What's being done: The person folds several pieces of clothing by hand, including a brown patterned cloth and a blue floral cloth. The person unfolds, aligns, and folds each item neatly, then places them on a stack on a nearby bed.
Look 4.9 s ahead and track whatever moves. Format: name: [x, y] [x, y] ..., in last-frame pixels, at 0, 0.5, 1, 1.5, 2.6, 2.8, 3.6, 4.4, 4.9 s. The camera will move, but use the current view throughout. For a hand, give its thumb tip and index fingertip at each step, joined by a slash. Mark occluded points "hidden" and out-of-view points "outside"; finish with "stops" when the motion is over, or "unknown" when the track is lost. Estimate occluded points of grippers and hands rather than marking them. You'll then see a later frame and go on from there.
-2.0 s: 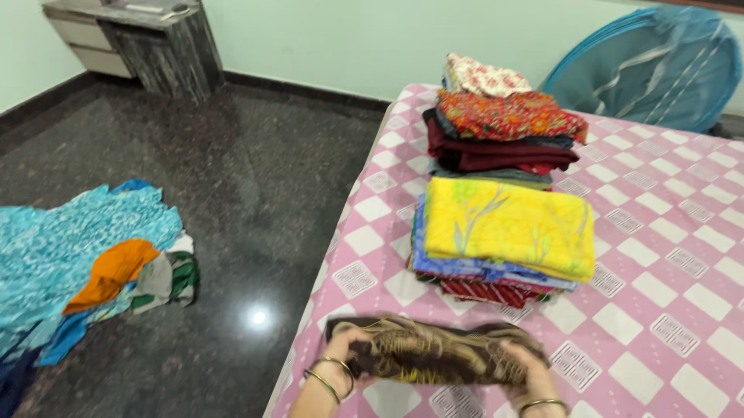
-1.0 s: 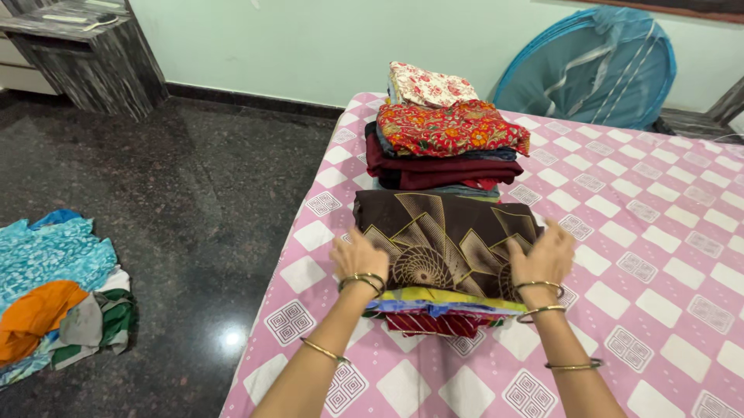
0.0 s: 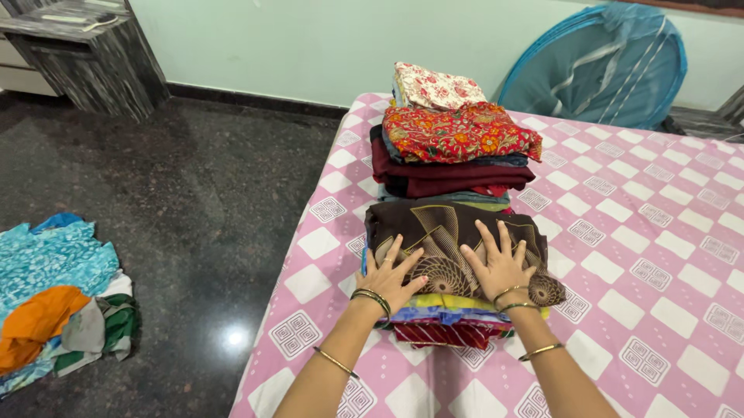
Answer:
blue floral cloth: [49, 261] [49, 261] [49, 261] [49, 261] [49, 261] [49, 261] outside outside outside
left hand: [427, 283]/[419, 250] [406, 315]/[406, 275] outside/[75, 407] outside outside outside outside outside outside
right hand: [461, 253]/[478, 224] [463, 267]/[487, 236] [274, 351]/[270, 328] outside outside outside outside outside outside

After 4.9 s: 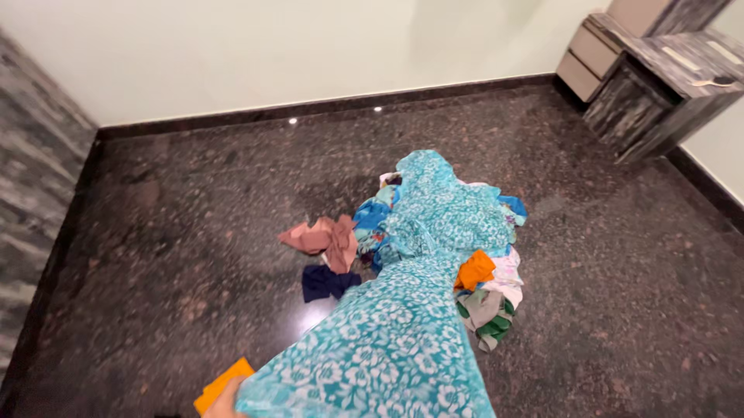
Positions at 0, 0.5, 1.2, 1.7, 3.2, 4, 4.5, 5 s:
blue floral cloth: [389, 325] [379, 401] outside outside outside outside outside outside
left hand: [257, 384]/[256, 370] outside outside outside outside outside outside outside
right hand: [451, 391]/[442, 384] outside outside outside unknown

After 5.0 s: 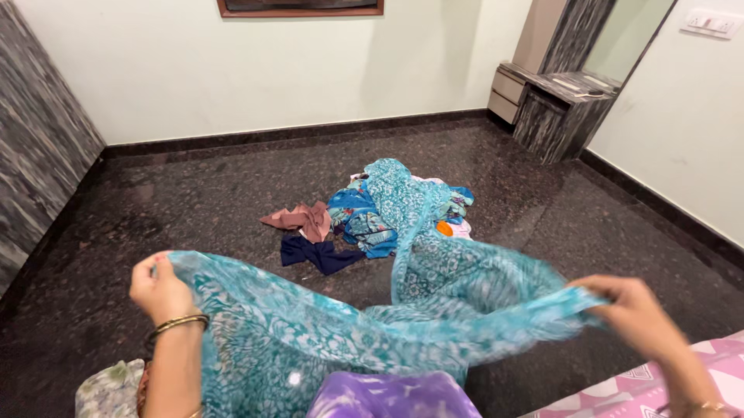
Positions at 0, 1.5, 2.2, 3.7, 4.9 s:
blue floral cloth: [360, 331] [321, 313] [371, 292] [422, 322] [357, 305]
left hand: [164, 253]/[166, 251] [163, 237]/[173, 244] [405, 302]/[408, 287] [410, 313]/[412, 276] [228, 230]/[225, 221]
right hand: [588, 308]/[572, 290] [492, 310]/[494, 292] [401, 291]/[402, 291] [473, 299]/[466, 283] [571, 318]/[585, 317]

